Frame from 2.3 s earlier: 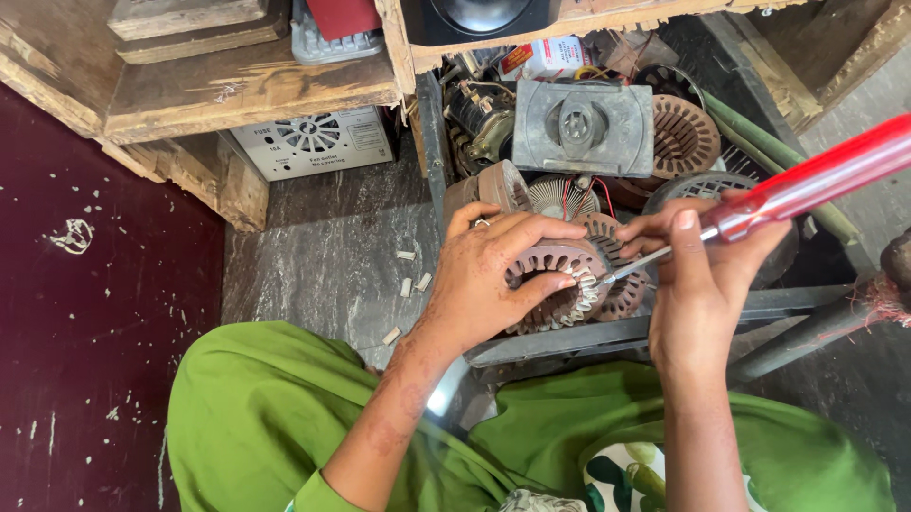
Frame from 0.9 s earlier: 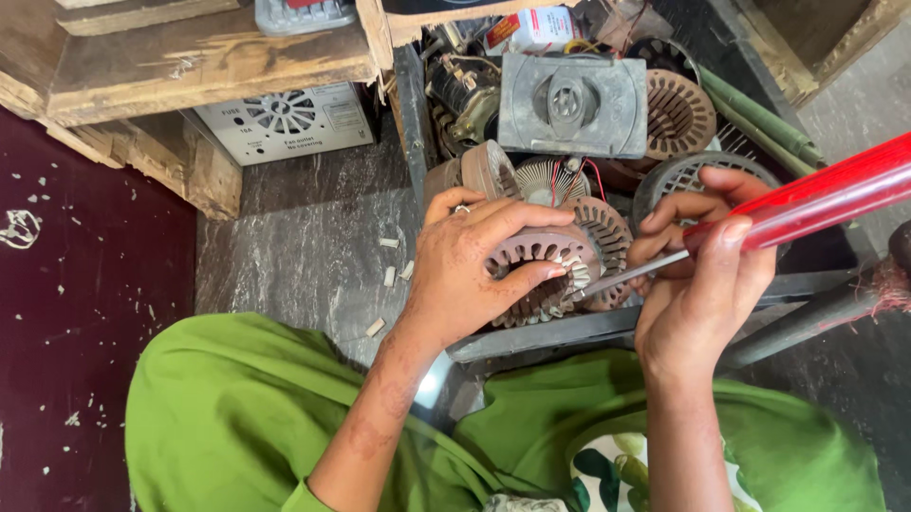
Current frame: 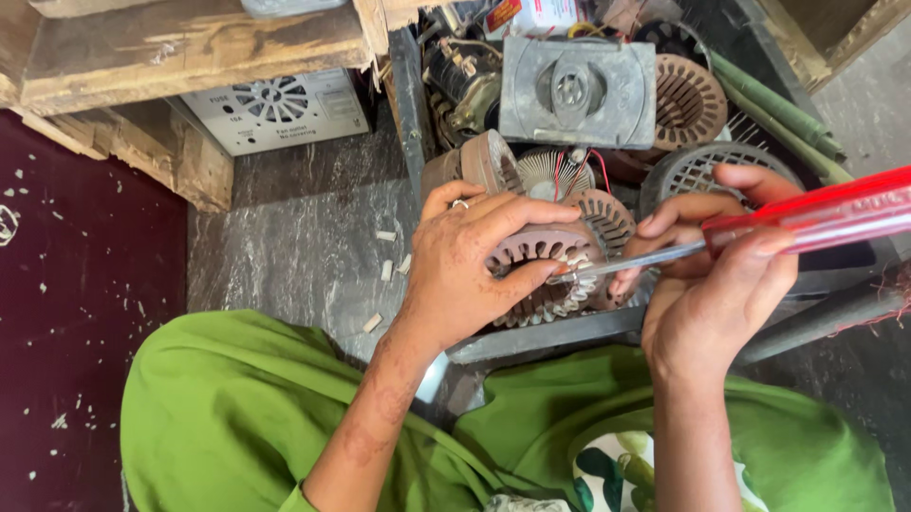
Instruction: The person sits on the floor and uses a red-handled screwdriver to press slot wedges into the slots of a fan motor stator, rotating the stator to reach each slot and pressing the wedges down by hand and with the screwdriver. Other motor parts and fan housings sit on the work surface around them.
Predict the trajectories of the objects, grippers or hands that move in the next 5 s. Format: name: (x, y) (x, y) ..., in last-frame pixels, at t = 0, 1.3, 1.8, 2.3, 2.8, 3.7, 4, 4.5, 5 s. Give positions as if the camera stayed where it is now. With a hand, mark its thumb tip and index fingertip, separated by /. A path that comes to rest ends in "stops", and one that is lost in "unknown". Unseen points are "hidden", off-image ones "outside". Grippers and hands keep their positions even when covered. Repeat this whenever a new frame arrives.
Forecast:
red-handled screwdriver: (754, 232) (781, 273) (770, 283) (778, 287) (786, 216) (815, 259) (877, 287) (609, 181) (613, 199)
left hand: (558, 267)/(570, 218) (571, 282)/(567, 234) (572, 280)/(570, 232) (573, 286)/(572, 222) (576, 292)/(569, 231) (559, 298)/(557, 240) (566, 301)/(563, 240) (566, 286)/(565, 236) (517, 266)/(555, 214)
right hand: (782, 236)/(730, 189) (817, 286)/(773, 245) (789, 281)/(763, 256) (735, 264)/(724, 243) (753, 180)/(705, 224) (818, 254)/(737, 234) (847, 270)/(821, 246) (644, 201)/(683, 152) (566, 273)/(558, 224)

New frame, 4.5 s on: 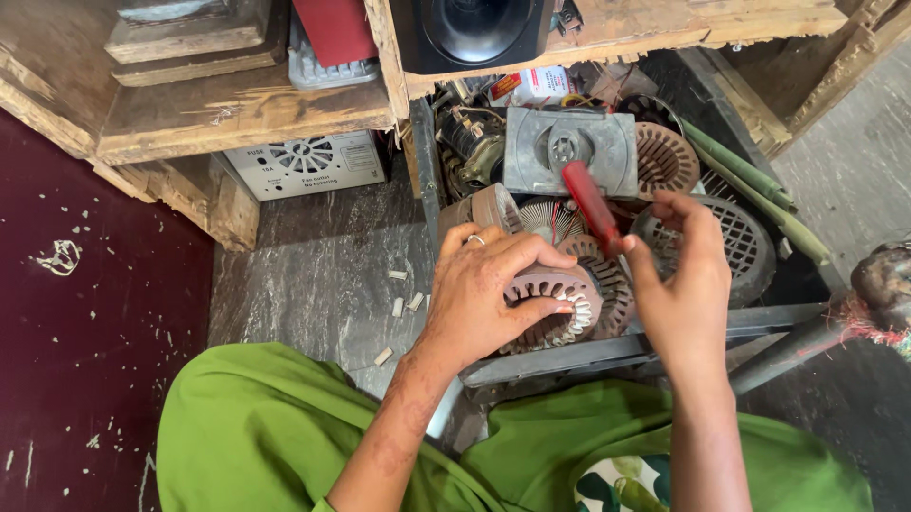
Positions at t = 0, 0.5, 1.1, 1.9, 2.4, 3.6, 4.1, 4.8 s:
left hand: (565, 313)/(562, 269) (521, 296)/(553, 250) (516, 298)/(550, 256) stops
right hand: (631, 242)/(661, 200) (565, 303)/(557, 260) (551, 309)/(561, 262) (546, 306)/(564, 257) (558, 306)/(565, 251) (559, 314)/(563, 256) (563, 308)/(565, 256) (555, 310)/(554, 263)

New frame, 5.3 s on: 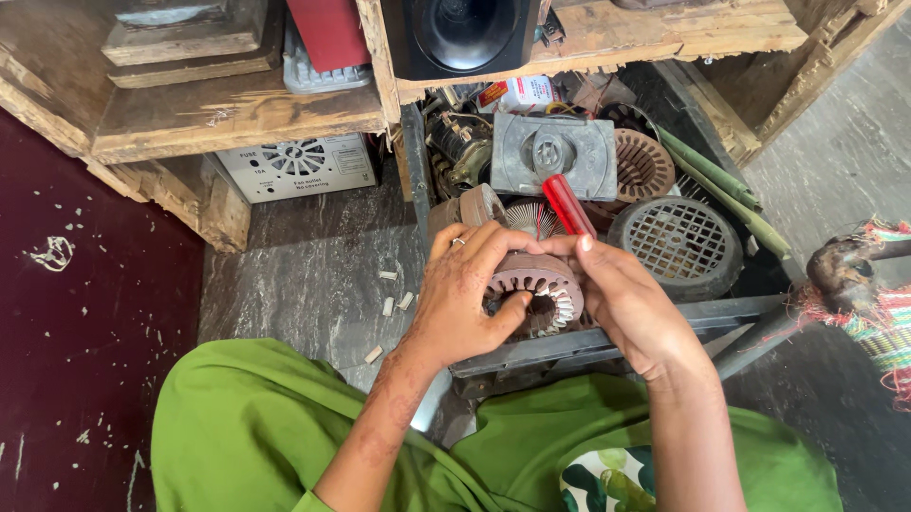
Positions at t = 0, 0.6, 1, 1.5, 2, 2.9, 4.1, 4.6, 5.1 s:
ring stator with white slot wedges: (532, 296) (535, 298) (551, 315) (496, 311) (508, 307) (519, 337) (525, 350) stops
left hand: (526, 301)/(532, 251) (550, 309)/(526, 261) (544, 340)/(533, 308) (493, 276)/(474, 239) (467, 239)/(481, 244) (484, 270)/(499, 271) (500, 278)/(503, 283) (495, 280)/(504, 283) (493, 276)/(506, 281)
right hand: (582, 239)/(538, 251) (570, 250)/(538, 253) (577, 268)/(541, 274) (566, 282)/(545, 257) (535, 287)/(552, 239) (513, 307)/(520, 265) (524, 326)/(518, 275) (523, 331)/(525, 273) (544, 281)/(552, 247)

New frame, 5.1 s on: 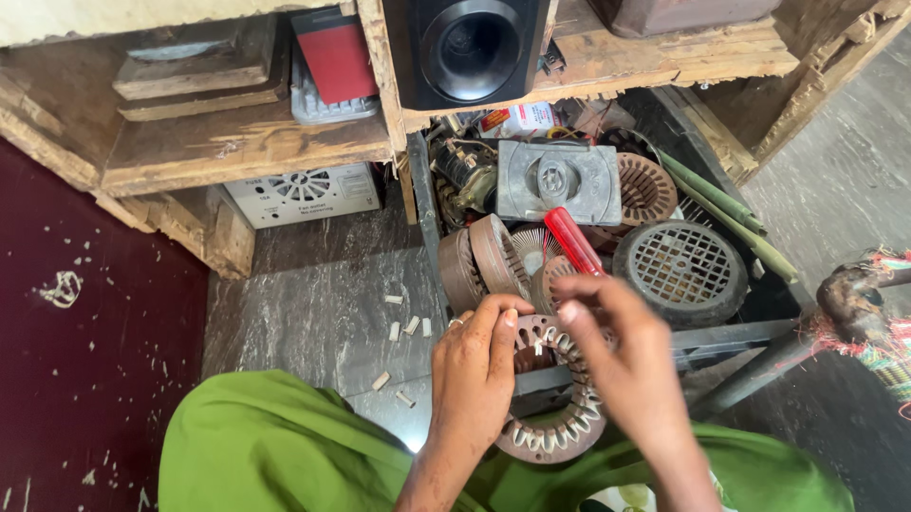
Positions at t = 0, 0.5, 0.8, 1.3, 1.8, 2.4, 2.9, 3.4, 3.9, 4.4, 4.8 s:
red-handled screwdriver: (587, 260) (580, 263) (665, 237) (694, 305) (678, 314) (664, 308) (653, 278) (651, 278) (650, 276) (645, 276) (643, 317)
left hand: (509, 310)/(521, 312) (506, 311)/(525, 312) (509, 311)/(527, 313) (513, 306)/(530, 307) (515, 306)/(530, 307) (512, 306)/(529, 303) (512, 299)/(531, 300) (513, 301)/(534, 301) stops
right hand: (560, 313)/(567, 279) (577, 287)/(599, 251) (677, 263)/(669, 247) (764, 312)/(725, 279) (745, 319)/(711, 278) (651, 280)/(591, 318) (654, 249)/(614, 311) (660, 246)/(618, 313) (659, 245)/(615, 311) (645, 241)/(608, 306) (623, 280)/(603, 344)

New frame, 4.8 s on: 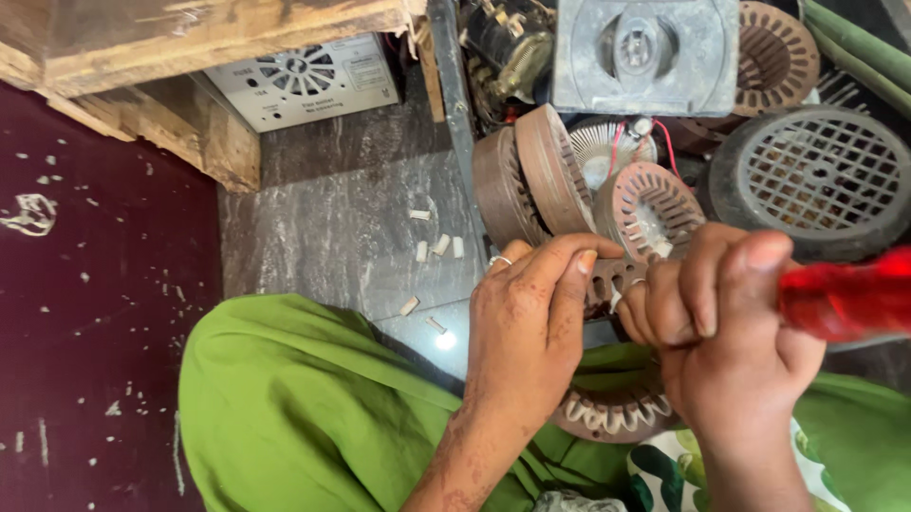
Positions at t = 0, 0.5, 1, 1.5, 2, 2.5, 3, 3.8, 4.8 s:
red-handled screwdriver: (804, 299) (848, 282) (835, 339) (825, 299) (812, 295) (867, 314) (830, 329) (861, 315) (810, 224)
left hand: (587, 252)/(611, 253) (587, 252)/(613, 255) (587, 253)/(613, 253) (585, 253)/(614, 253) (590, 256)/(615, 256) (595, 260)/(618, 258) (601, 265)/(621, 263) (601, 270)/(621, 266) (611, 280)/(621, 271)
right hand: (774, 236)/(710, 320) (885, 220)/(771, 304) (846, 272)/(733, 308) (842, 233)/(723, 301) (812, 234)/(722, 309) outside/(796, 292) (834, 239)/(737, 302) (868, 246)/(757, 328) (767, 168)/(718, 264)

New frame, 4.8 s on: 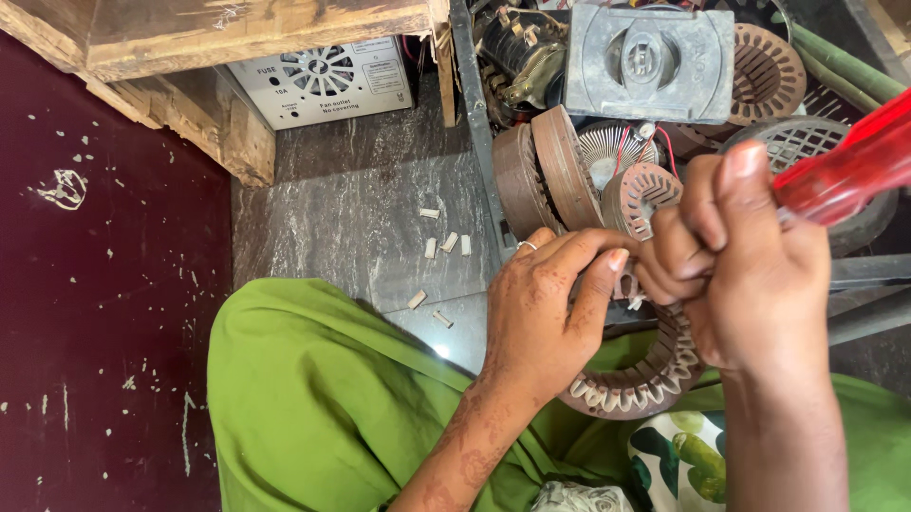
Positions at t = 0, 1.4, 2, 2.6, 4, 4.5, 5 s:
red-handled screwdriver: (797, 196) (785, 168) (821, 222) (798, 235) (900, 278) (893, 212) (898, 202)
left hand: (619, 253)/(628, 249) (611, 251)/(615, 247) (620, 253)/(624, 250) (619, 250)/(631, 250) (647, 336)/(649, 273) (639, 321)/(645, 264) (640, 317)/(637, 261)
right hand: (760, 147)/(716, 237) (729, 137)/(700, 230) (791, 177)/(738, 265) (762, 221)/(736, 307) (903, 225)/(787, 290) (859, 163)/(775, 240) (854, 158)/(767, 234)

